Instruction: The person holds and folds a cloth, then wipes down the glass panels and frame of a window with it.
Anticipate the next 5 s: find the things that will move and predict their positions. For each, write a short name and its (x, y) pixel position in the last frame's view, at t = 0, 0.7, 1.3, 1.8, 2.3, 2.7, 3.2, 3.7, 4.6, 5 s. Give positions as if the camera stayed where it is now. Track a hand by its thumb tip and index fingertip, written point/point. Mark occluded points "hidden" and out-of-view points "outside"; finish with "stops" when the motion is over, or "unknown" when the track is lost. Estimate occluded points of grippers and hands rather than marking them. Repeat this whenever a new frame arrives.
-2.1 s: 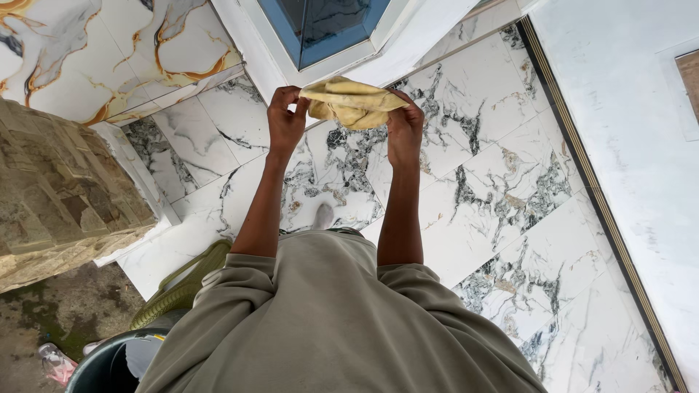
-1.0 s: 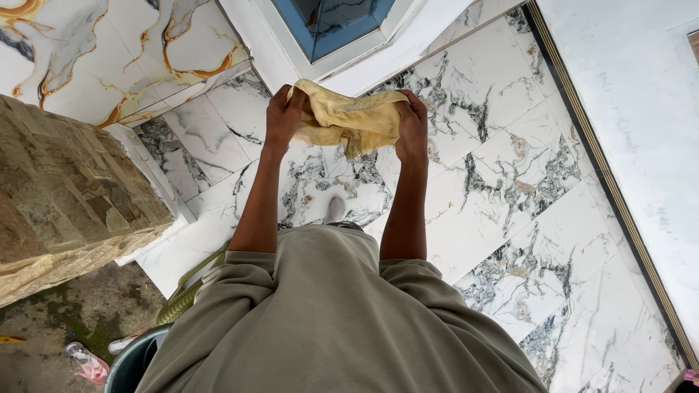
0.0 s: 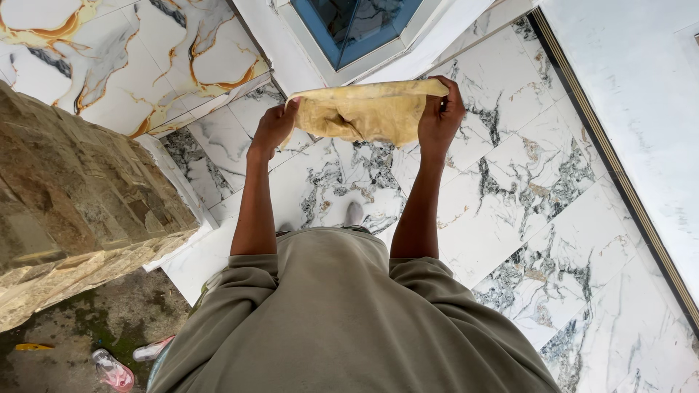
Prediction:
yellow cleaning cloth: (365, 110) (356, 132) (350, 50) outside outside outside outside outside outside (368, 6)
left hand: (295, 98)/(292, 125) (297, 135)/(299, 129) (273, 45)/(278, 44) outside outside outside outside outside outside outside
right hand: (433, 92)/(432, 79) (432, 100)/(419, 89) (434, 54)/(412, 59) outside outside outside outside outside outside outside/(419, 21)

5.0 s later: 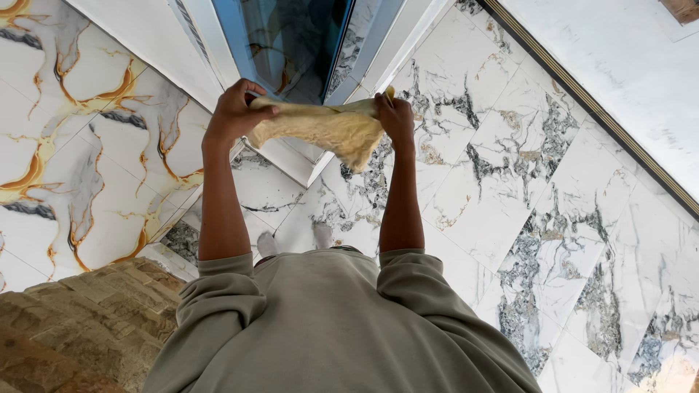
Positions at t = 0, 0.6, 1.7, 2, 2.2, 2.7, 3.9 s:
yellow cleaning cloth: (323, 127) (351, 34) (356, 35) (358, 35) (354, 70) (319, 122) outside
left hand: (282, 108)/(266, 101) (343, 9)/outside unknown
right hand: (379, 91)/(377, 111) (395, 18)/outside unknown

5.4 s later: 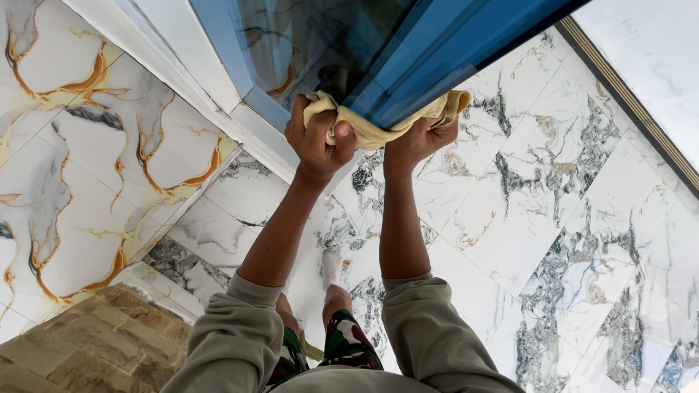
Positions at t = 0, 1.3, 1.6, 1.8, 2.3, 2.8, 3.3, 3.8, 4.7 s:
yellow cleaning cloth: (375, 133) hidden (401, 47) (365, 119) (340, 113) (344, 103) (329, 80) (360, 110) (357, 121)

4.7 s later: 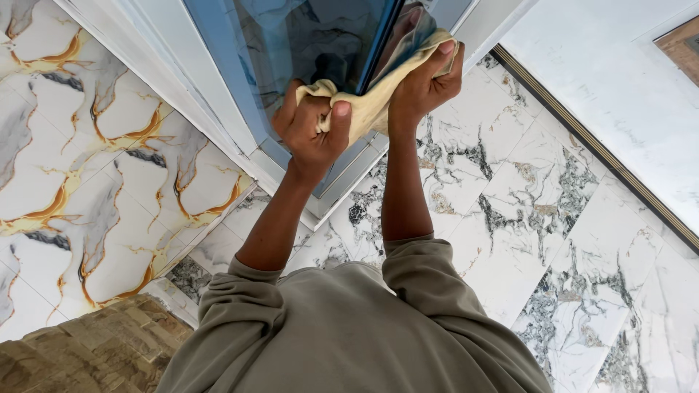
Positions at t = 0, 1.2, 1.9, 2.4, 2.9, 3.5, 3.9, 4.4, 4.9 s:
yellow cleaning cloth: (369, 105) (297, 131) (337, 140) (353, 133) (341, 147) (347, 143) (331, 148) (326, 153) (332, 170)
left hand: (343, 105)/(325, 117) (243, 75)/(245, 94) (313, 125)/(305, 129) (331, 120)/(318, 123) (312, 122)/(305, 129) (333, 139)/(320, 135) (301, 123)/(290, 126) (298, 130)/(287, 131) (303, 148)/(295, 151)
right hand: (452, 41)/(426, 66) (349, 103)/(343, 109) (399, 88)/(382, 101) (408, 80)/(392, 96) (399, 107)/(385, 112) (405, 97)/(391, 103) (381, 113)/(373, 115) (372, 119)/(370, 110) (370, 133)/(365, 141)

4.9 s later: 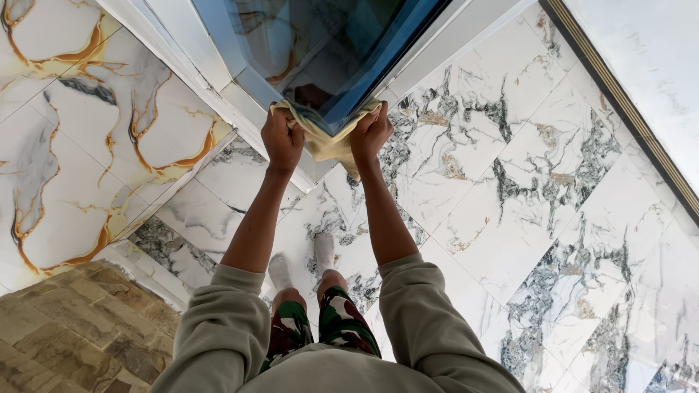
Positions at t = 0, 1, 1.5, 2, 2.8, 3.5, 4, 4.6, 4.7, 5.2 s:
yellow cleaning cloth: (330, 142) (315, 58) (321, 86) (301, 81) (291, 96) (306, 119) (302, 133) (295, 149) (300, 157) (267, 143)
left hand: (300, 115)/(291, 118) (272, 13)/(272, 20) (270, 57)/(263, 30) (237, 27)/(245, 29) (237, 42)/(243, 47) (265, 83)/(272, 89) (263, 113)/(271, 116) (268, 130)/(276, 136) (261, 139)/(266, 146) (216, 127)/(218, 126)
right hand: (375, 104)/(369, 112) outside/(373, 6) (423, 40)/(398, 46) (376, 73)/(365, 63) (347, 78)/(340, 82) (351, 96)/(343, 97) (331, 115)/(332, 120) (329, 144)/(317, 144) (340, 156)/(328, 157) (307, 129)/(303, 139)

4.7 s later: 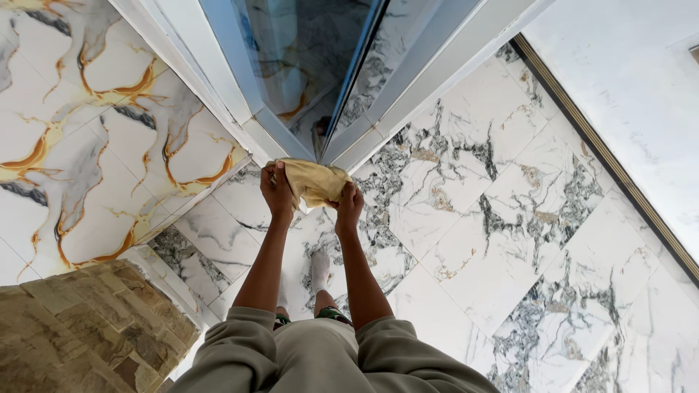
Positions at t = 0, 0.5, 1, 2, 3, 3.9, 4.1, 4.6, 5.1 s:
yellow cleaning cloth: (313, 182) (283, 167) (261, 139) (381, 76) (382, 65) (388, 78) (351, 128) (382, 181) (376, 79)
left hand: (279, 163)/(283, 170) (239, 150)/(241, 150) (223, 111)/(227, 111) (385, 53)/(362, 32) unknown
right hand: (351, 183)/(339, 184) (321, 156)/(317, 165) (290, 158)/(294, 160) (417, 98)/(433, 114) (442, 21)/(450, 51) (411, 74)/(429, 82) (376, 127)/(389, 133) (421, 209)/(425, 209) (406, 101)/(425, 103)

